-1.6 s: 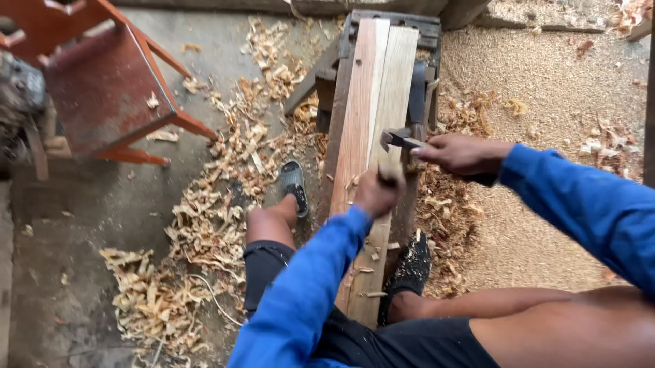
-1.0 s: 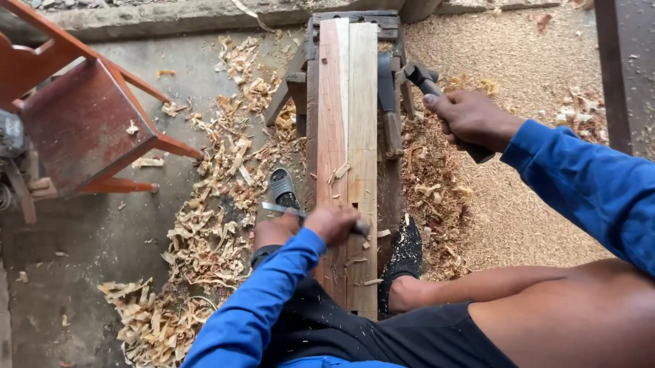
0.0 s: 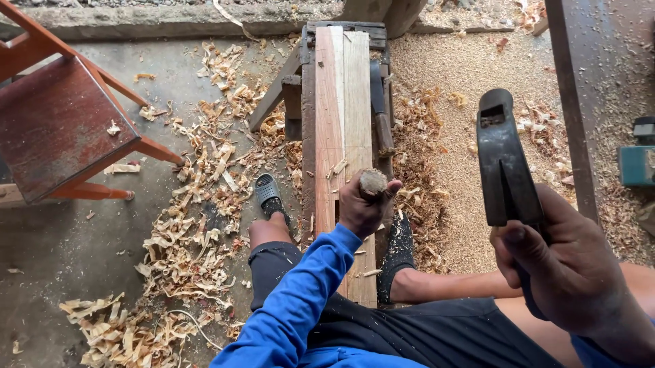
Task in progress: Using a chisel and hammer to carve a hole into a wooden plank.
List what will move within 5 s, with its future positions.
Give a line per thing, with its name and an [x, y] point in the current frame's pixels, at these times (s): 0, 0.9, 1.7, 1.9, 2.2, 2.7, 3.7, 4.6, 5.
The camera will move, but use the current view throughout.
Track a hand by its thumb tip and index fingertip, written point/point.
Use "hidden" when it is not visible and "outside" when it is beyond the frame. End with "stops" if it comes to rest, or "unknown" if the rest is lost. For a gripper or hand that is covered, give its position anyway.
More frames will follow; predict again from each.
claw hammer with black handle: [514, 194] [506, 195] [470, 218] [476, 229] [471, 229] [456, 233] [393, 289] [450, 294] [443, 294]
wooden-handled chisel: [368, 194] [364, 197] [371, 211] [371, 264] [359, 201] [360, 235] [348, 238] [360, 280] [366, 289]
left hand: [398, 185]/[384, 182] [394, 187]/[378, 187] [402, 210]/[384, 215] [396, 297]/[388, 291] [402, 254]/[393, 253] [392, 259]/[377, 255] [374, 246]/[370, 234] [367, 317]/[379, 310] [386, 325]/[390, 316]
right hand: [510, 226]/[496, 216] [501, 233]/[487, 215] [460, 238]/[454, 246] [469, 244]/[458, 251] [468, 252]/[452, 251] [450, 246]/[437, 250] [394, 321]/[410, 295] [440, 309]/[437, 305] [435, 309]/[427, 301]

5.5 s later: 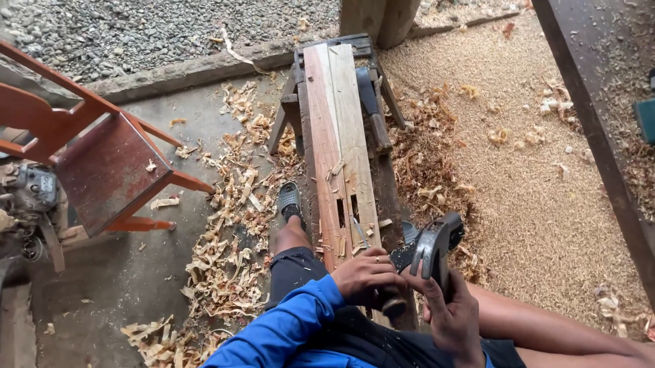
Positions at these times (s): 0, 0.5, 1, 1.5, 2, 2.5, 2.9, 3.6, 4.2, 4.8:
claw hammer with black handle: [435, 264] [443, 291] [412, 348] [396, 296] [430, 299] [427, 327] [437, 363] [400, 309] [398, 311] [391, 358]
wooden-handled chisel: [375, 264] [372, 253] [371, 254] [362, 247] [365, 260] [373, 272] [367, 261] [365, 258] stops
left hand: [388, 290]/[402, 282] [391, 274]/[388, 260] [390, 285]/[389, 277] [373, 260]/[382, 252] [387, 274]/[381, 266] [389, 308]/[403, 309] [379, 290]/[386, 282] [373, 280]/[386, 275] [375, 281]/[383, 276] [370, 279]/[377, 273]
right hand: [429, 279]/[423, 275] [436, 314]/[434, 300] [425, 337]/[437, 328] [404, 302]/[405, 276] [422, 309]/[427, 289] [417, 330]/[422, 307] [413, 355]/[428, 334] [416, 318]/[423, 309] [409, 332]/[415, 320] [408, 345]/[409, 335]

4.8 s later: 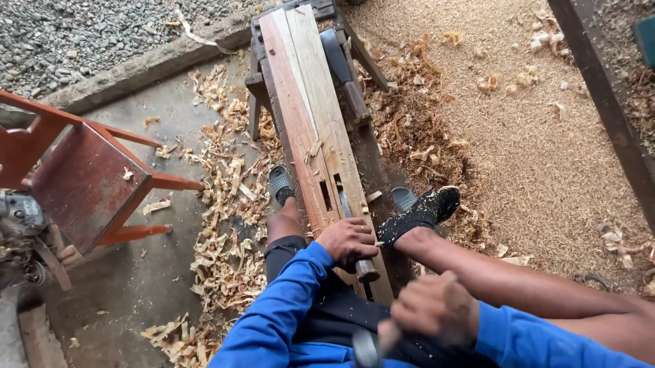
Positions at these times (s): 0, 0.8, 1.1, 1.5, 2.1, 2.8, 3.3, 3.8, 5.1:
claw hammer with black handle: [387, 335] [445, 245] [437, 242] [437, 240] [463, 218] [444, 223] [434, 236] [435, 242] [455, 183]
wooden-handled chisel: [354, 233] [315, 159] [332, 164] [334, 164] [340, 166] [330, 157] [329, 152] [317, 119] [325, 159]
left hand: [364, 257]/[370, 250] [333, 145]/[326, 144] [353, 159]/[345, 156] [357, 161]/[348, 157] [359, 162]/[352, 158] [351, 148]/[338, 152] [345, 133]/[341, 139] [334, 102]/[330, 112] [343, 142]/[338, 149]
right hand: [403, 321]/[403, 311] [431, 258]/[440, 246] [419, 255]/[430, 250] [420, 252]/[431, 247] [448, 255]/[434, 223] [445, 229]/[434, 244] [442, 234]/[421, 248] [445, 230]/[419, 247] [456, 201]/[435, 203]

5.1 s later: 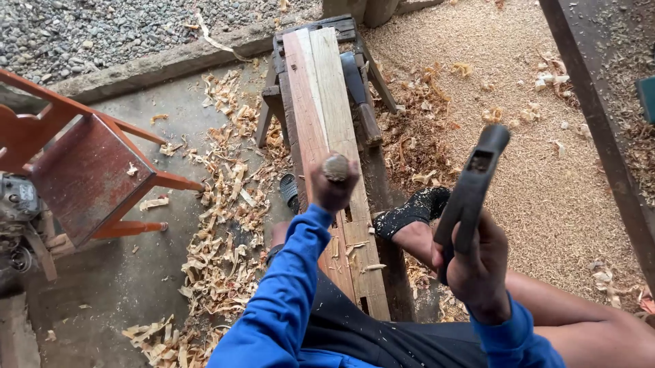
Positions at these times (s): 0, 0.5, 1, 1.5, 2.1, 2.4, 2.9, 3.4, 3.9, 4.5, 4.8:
claw hammer with black handle: [466, 210] [376, 168] [440, 236] [455, 259] [442, 247] [440, 248] [437, 249] [442, 251] [433, 251] [434, 258] [434, 261]
wooden-handled chisel: [336, 177] [337, 168] [340, 162] [332, 163] [338, 170] [339, 165] [338, 152] [318, 164] [335, 176] [367, 271] [365, 262]
left hand: [355, 163]/[349, 169] [358, 168]/[353, 156] [350, 140]/[343, 144] [352, 147]/[346, 153] [361, 152]/[354, 167] [360, 146]/[354, 150] [352, 129]/[347, 139] [338, 114]/[328, 129] [359, 163]/[350, 170] [398, 291]/[385, 282] [380, 289]/[383, 285]
right hand: [467, 227]/[444, 227] [362, 199]/[376, 188] [437, 239]/[426, 246] [462, 246]/[446, 262] [446, 242]/[433, 258] [443, 242]/[432, 259] [439, 241]/[428, 257] [446, 239]/[434, 255] [438, 241]/[425, 257] [437, 251]/[424, 268] [438, 256]/[423, 272]

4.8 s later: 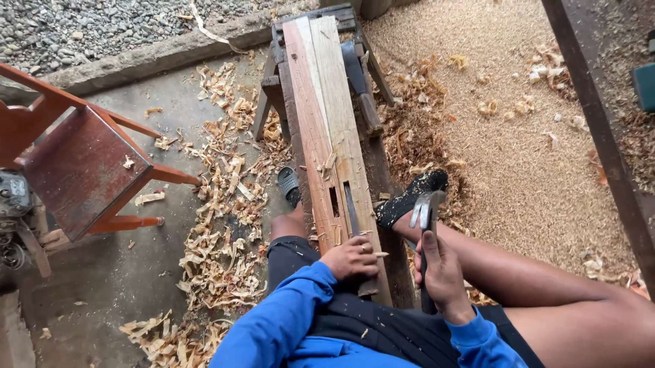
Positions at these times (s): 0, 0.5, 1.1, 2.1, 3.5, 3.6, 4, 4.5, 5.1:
claw hammer with black handle: [427, 240] [433, 238] [451, 246] [425, 237] [491, 246] [494, 249] [468, 249] [446, 243] [431, 231]
wooden-handled chisel: [358, 243] [329, 142] [287, 170] [209, 190] [456, 262] [457, 266] [437, 269] [304, 237] [278, 181]
left hand: [374, 269]/[376, 265] [349, 129]/[338, 139] [304, 152]/[298, 161] [246, 155]/[237, 161] [346, 209]/[344, 174] [290, 143]/[261, 140] [403, 306]/[415, 274] [322, 249]/[322, 223] [266, 179]/[282, 173]
right hand: [431, 235]/[416, 251] [439, 236]/[423, 251] [459, 236]/[440, 250] [426, 229]/[419, 246] [464, 258]/[458, 248] [468, 259]/[462, 250] [442, 264]/[437, 261] [434, 248]/[430, 250] [417, 244]/[418, 246]

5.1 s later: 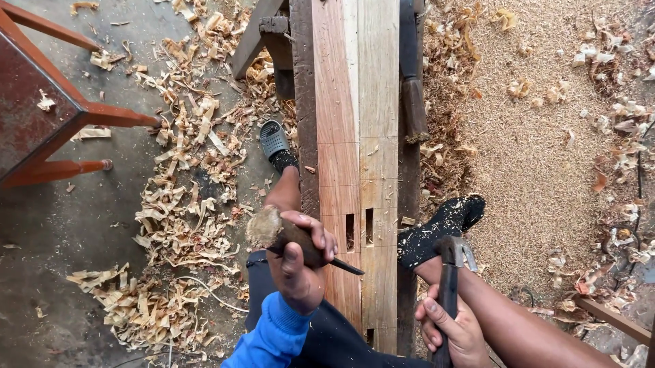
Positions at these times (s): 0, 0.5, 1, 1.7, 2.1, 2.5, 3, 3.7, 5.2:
claw hammer with black handle: [448, 288] [450, 280] [454, 281] [460, 309] [459, 315] [470, 310] [487, 303] [530, 287] hidden
wooden-handled chisel: [302, 245] [306, 233] [331, 244] [344, 266] [398, 232] [427, 300] [393, 298] [389, 258] [407, 244]
left hand: [290, 251]/[304, 224] [304, 236]/[310, 213] [346, 238]/[327, 213] [378, 266]/[359, 242] [411, 234]/[393, 182] [448, 297]/[444, 276] [422, 350]/[433, 345] [448, 289]/[440, 289] [446, 261]/[443, 247]
right hand: [432, 301]/[429, 296] [436, 293]/[432, 288] [440, 288]/[435, 292] [442, 314]/[438, 304] [440, 317]/[436, 308] [452, 312]/[448, 305] [454, 331]/[453, 312] [484, 330]/[481, 299] unknown

